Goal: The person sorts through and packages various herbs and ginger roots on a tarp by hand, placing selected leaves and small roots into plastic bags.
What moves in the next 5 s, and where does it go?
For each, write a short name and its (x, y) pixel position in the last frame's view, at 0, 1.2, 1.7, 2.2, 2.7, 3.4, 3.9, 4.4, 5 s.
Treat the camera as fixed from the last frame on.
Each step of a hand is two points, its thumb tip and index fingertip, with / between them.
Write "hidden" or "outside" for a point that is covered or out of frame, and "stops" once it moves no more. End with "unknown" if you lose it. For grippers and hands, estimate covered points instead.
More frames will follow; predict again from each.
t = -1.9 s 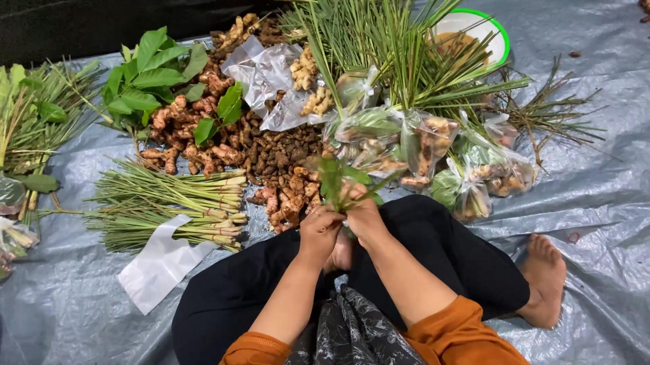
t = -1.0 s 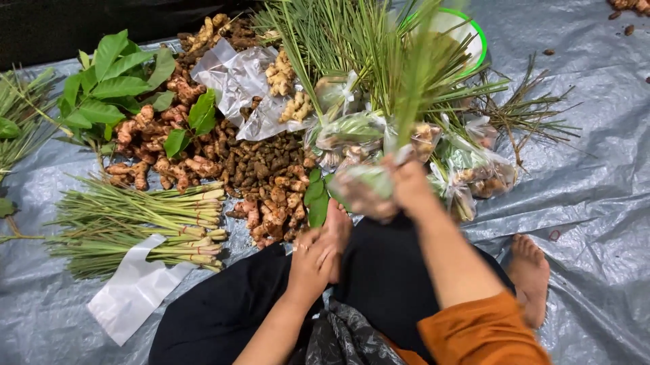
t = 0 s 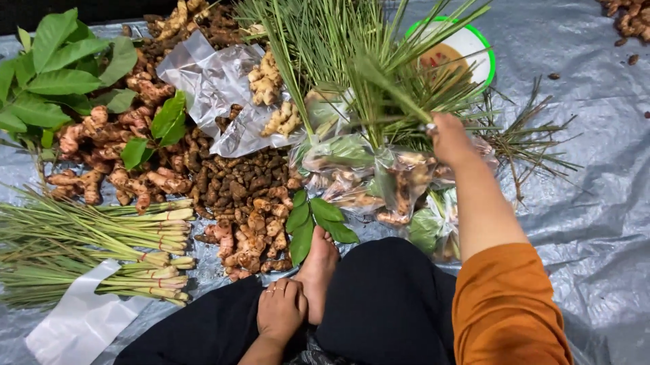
stack of white plastic bags: (79, 320) (79, 320) (79, 320) (100, 315) (32, 305) (266, 277) (274, 272) (264, 273) (114, 259)
left hand: (300, 293)/(297, 290) (212, 302)/(215, 295) (95, 304)/(75, 317) (107, 289)/(93, 287) (4, 323)/outside (237, 266)/(227, 253) (259, 273)/(248, 255) (245, 275)/(229, 253) (117, 284)/(98, 282)
right hand: (442, 132)/(433, 122) outside (260, 325)/(248, 327) (257, 309)/(246, 304) (262, 309)/(251, 304) (304, 265)/(299, 248) (293, 249)/(297, 245) (286, 229)/(289, 245) (352, 217)/(348, 207)

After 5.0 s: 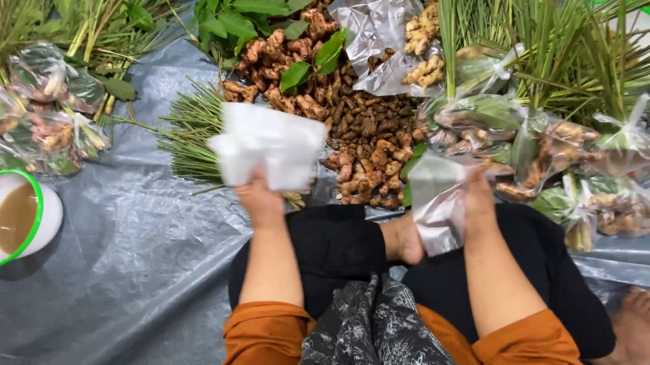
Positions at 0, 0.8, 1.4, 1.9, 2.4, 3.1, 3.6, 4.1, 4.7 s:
stack of white plastic bags: (269, 145) (257, 185) stops
single clear plastic bag: (439, 201) (416, 248) (412, 241) (397, 226) (373, 221) (385, 226) (371, 213) (385, 213) (381, 217)
left hand: (266, 165)/(253, 160) (375, 233)/(378, 227) (383, 232)/(373, 228) (380, 224)/(371, 214) (379, 215)/(372, 211) (380, 224)/(375, 216) (326, 195)/(331, 199) (379, 232)/(370, 219) (356, 227)/(350, 224)
right hand: (473, 168)/(467, 163) (427, 223)/(416, 188) (417, 209)/(408, 191) (423, 190)/(423, 178) (383, 220)/(383, 219) (394, 212)/(392, 213) (410, 206)/(411, 199) (406, 210)/(403, 189) (417, 193)/(412, 194)

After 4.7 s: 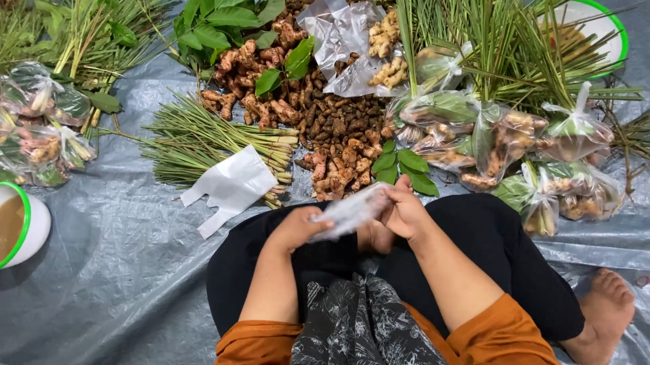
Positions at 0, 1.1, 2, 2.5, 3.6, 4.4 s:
single clear plastic bag: (350, 213) (341, 205) (344, 199) (343, 195) (336, 140) (207, 122)
left hand: (326, 222)/(322, 219) (316, 204)/(313, 201) (336, 206)/(340, 196) (331, 206)/(334, 192) (322, 154)/(323, 133) (217, 148)/(201, 150)
right hand: (385, 189)/(381, 190) (369, 208)/(366, 191) (311, 249)/(313, 241) (314, 254)/(312, 243) (287, 199)/(289, 189) (296, 94)/(307, 97)

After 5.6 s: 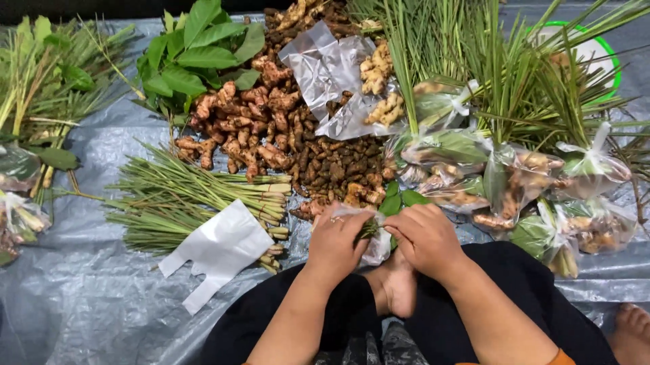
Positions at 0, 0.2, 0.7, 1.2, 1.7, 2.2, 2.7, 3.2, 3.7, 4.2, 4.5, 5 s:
single clear plastic bag: (364, 231) (369, 233) (352, 233) (351, 231) (307, 181) (206, 181) (205, 183) (207, 174) (215, 170) (226, 172) (295, 179) (331, 217)
small sprig of green leaves: (370, 229) (361, 260) (278, 213) (267, 178) stops
handful of reddish galangal roots: hidden hidden hidden hidden (348, 220) (348, 220) (349, 228) (372, 197) (323, 256) (316, 273) (339, 246) (353, 203)
left hand: (370, 240)/(372, 212) (370, 237)/(367, 226) (271, 187)/(262, 184) (343, 230)/(327, 208) (277, 196)/(269, 191) (208, 210)/(219, 216) (208, 212)/(216, 217) (210, 206)/(218, 212) (214, 203)/(221, 206) (220, 199)/(226, 202) (266, 195)/(266, 190) (314, 211)/(307, 212)
right hand: (387, 225)/(383, 221) (387, 220)/(383, 212) (369, 226)/(365, 195) (360, 211)/(356, 202) (368, 207)/(363, 199) (389, 189)/(385, 180) (347, 241)/(341, 238) (370, 207)/(368, 200) (319, 276)/(321, 256) (317, 285)/(312, 268) (332, 257)/(325, 247) (350, 203)/(350, 181)

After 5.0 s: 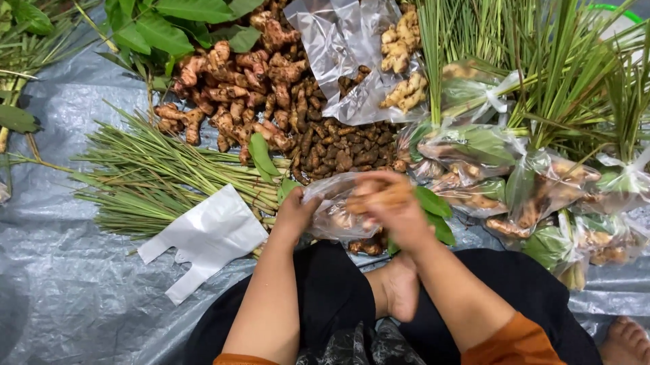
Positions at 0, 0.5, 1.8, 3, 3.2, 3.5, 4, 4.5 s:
handful of reddish galangal roots: (374, 201) (341, 209) (341, 213) (341, 213) (338, 205) (333, 215) (332, 216) (337, 229)
pale yellow ginger root: (405, 92) (405, 92) (415, 92) (417, 160) (392, 207) (349, 206) (341, 200) (338, 202)
left hand: (322, 200)/(314, 200) (319, 196)/(315, 198) (328, 203)/(315, 191) (327, 205)/(309, 202) (318, 190)/(309, 196) (316, 193)/(313, 197) (327, 206)/(319, 190) (313, 193)/(305, 186)
right hand: (370, 201)/(371, 175) (348, 217)/(353, 182) (409, 112)/(409, 94) (444, 152)/(448, 146) (409, 200)/(414, 195) (346, 211)/(367, 214) (341, 212)/(357, 204) (392, 190)/(385, 187)

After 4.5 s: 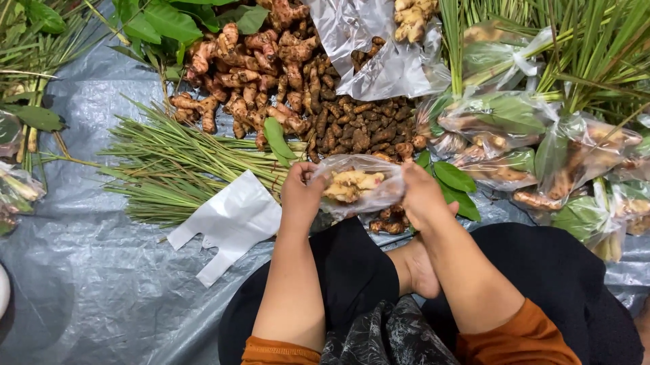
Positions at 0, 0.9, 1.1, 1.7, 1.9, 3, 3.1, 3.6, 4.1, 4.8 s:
single clear plastic bag: (357, 186) (376, 240) (370, 242) (355, 237) (349, 234) (381, 233) (380, 232) (373, 246) (383, 231) (379, 234)
small sprig of green leaves: (284, 150) (284, 150) (284, 150) (284, 150) (290, 171) (418, 184) (417, 183) (378, 205) (439, 196) (420, 205)
handful of reddish galangal roots: (353, 212) (365, 240) (353, 248) hidden hidden hidden hidden hidden hidden hidden
pale yellow ginger root: (352, 185) (369, 231) (358, 238) hidden hidden (376, 233) stops
left hand: (327, 178)/(319, 171) (344, 230)/(359, 230) (344, 229)/(351, 246) (378, 261)/(372, 273) (371, 260)/(369, 268) (369, 197)/(365, 202) (367, 197)/(363, 202) (380, 211)/(373, 200) (373, 208)/(376, 198) (391, 215)/(382, 214)
right hand: (408, 168)/(401, 166) (413, 221)/(409, 211) (402, 225)/(397, 210) (320, 185)/(313, 174) (300, 172)/(289, 163) (406, 213)/(422, 175) (386, 230)/(436, 161) (384, 237)/(388, 197) (444, 189)/(435, 168) (461, 166)/(451, 157)

